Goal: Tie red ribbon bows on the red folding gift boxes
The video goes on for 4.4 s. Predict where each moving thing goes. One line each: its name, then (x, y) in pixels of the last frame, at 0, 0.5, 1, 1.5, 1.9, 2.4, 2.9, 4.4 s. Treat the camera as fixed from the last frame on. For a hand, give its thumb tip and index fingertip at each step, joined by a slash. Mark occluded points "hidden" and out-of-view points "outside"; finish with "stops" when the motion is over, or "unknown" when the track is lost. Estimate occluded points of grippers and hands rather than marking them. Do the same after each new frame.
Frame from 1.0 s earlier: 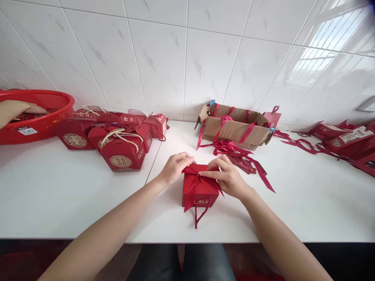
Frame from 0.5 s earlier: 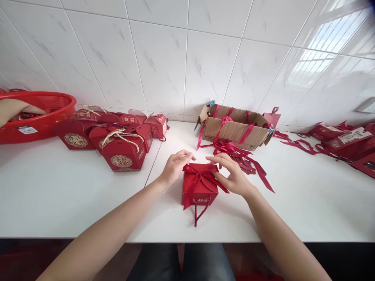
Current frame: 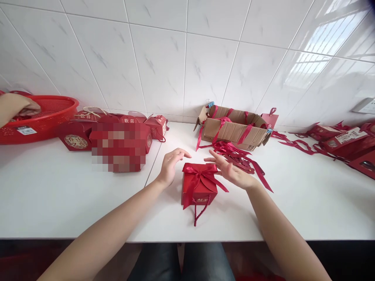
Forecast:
red gift box with bow and red cord handle: (199, 185) (195, 180) (217, 152) (288, 154) (296, 150) stops
red gift box with gold rope handle: (121, 151) (121, 151) (121, 151) (121, 151) (121, 151) (121, 151) (128, 148) (200, 161)
left hand: (181, 153)/(190, 159) (184, 157)/(187, 163) (178, 150)/(180, 155) (185, 151)/(184, 155) (186, 152)/(184, 155) (162, 150)/(149, 135) (147, 160)/(108, 139) (191, 165)/(191, 146)
right hand: (225, 163)/(209, 150) (205, 204)/(196, 163) (215, 167)/(229, 142) (281, 160)/(301, 159) (280, 160)/(284, 158) (280, 161)/(291, 157) (231, 133)/(232, 116) (218, 158)/(215, 148)

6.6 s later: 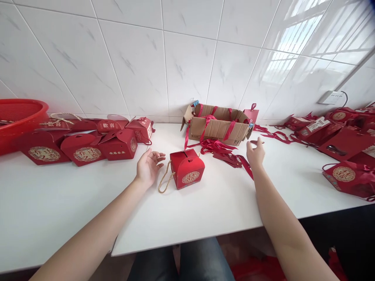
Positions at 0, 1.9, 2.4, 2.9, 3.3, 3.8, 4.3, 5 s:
red satin ribbon: hidden (255, 153) (220, 173) (218, 172) (214, 172) (211, 172) (211, 171) (207, 166)
left hand: (152, 149)/(157, 158) (179, 174)/(173, 165) (198, 168)/(187, 180) (188, 153)/(182, 151) (185, 162)/(186, 161) (188, 161)/(187, 163) (187, 160)/(187, 162) (190, 149)/(192, 153)
right hand: (248, 143)/(256, 137) (291, 124)/(284, 125) (213, 159)/(208, 154) (205, 158)/(199, 152) (202, 159)/(197, 154) (201, 159)/(197, 152) (199, 158)/(196, 152) (193, 156)/(193, 150)

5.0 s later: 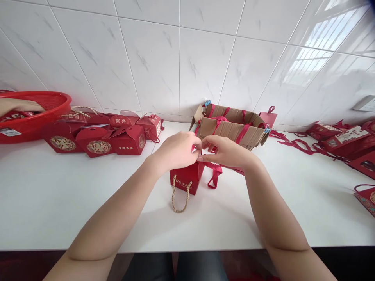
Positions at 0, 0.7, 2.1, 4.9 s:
red satin ribbon: (214, 172) (209, 148) (203, 167) (218, 152)
left hand: (197, 152)/(199, 156) (198, 129)/(198, 136) (190, 177)/(182, 178) (190, 163)/(175, 162)
right hand: (199, 159)/(200, 153) (213, 127)/(208, 141) (200, 157)/(196, 159) (220, 120)/(226, 136)

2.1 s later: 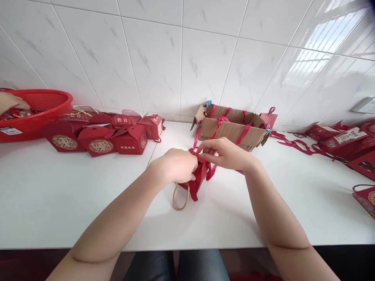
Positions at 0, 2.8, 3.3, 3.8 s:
red gift box with gold rope handle: (192, 178) (195, 167) (192, 167) (191, 169)
red satin ribbon: (205, 166) (221, 151) (213, 161) hidden
left hand: (192, 176)/(185, 177) (193, 163)/(178, 161) (173, 156)/(167, 160) (175, 157)/(167, 160)
right hand: (203, 156)/(199, 159) (223, 119)/(229, 136) (200, 145)/(206, 153) unknown

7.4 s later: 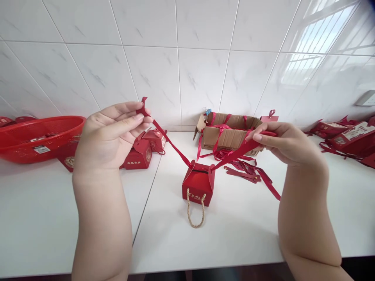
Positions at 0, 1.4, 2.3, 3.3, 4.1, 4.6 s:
red satin ribbon: (216, 166) (205, 168) (211, 172) (211, 172) (212, 173) (216, 176)
left hand: (143, 118)/(141, 107) (160, 103)/(150, 83) (183, 103)/(179, 98) (183, 103)/(177, 100) (175, 97)/(172, 96) (163, 94)/(157, 92)
right hand: (254, 136)/(255, 138) (229, 133)/(226, 117) (243, 108)/(241, 100) (249, 104)/(255, 109) (254, 104)/(264, 110) (265, 101)/(273, 107)

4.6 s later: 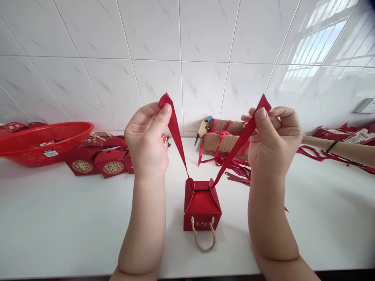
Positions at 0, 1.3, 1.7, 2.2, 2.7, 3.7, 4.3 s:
red satin ribbon: (217, 180) (227, 147) (222, 150) (220, 156) (222, 153) (219, 161) (214, 158)
left hand: (170, 107)/(165, 104) (227, 131)/(217, 115) (221, 140)/(220, 133) (219, 142)/(210, 145) (218, 153)/(221, 153) (220, 144)/(222, 148) (186, 142)/(184, 145)
right hand: (260, 112)/(267, 117) (232, 125)/(218, 137) (222, 133)/(217, 157) (216, 135)/(205, 154) (226, 129)/(213, 135) (229, 140)/(217, 150) (253, 151)/(235, 152)

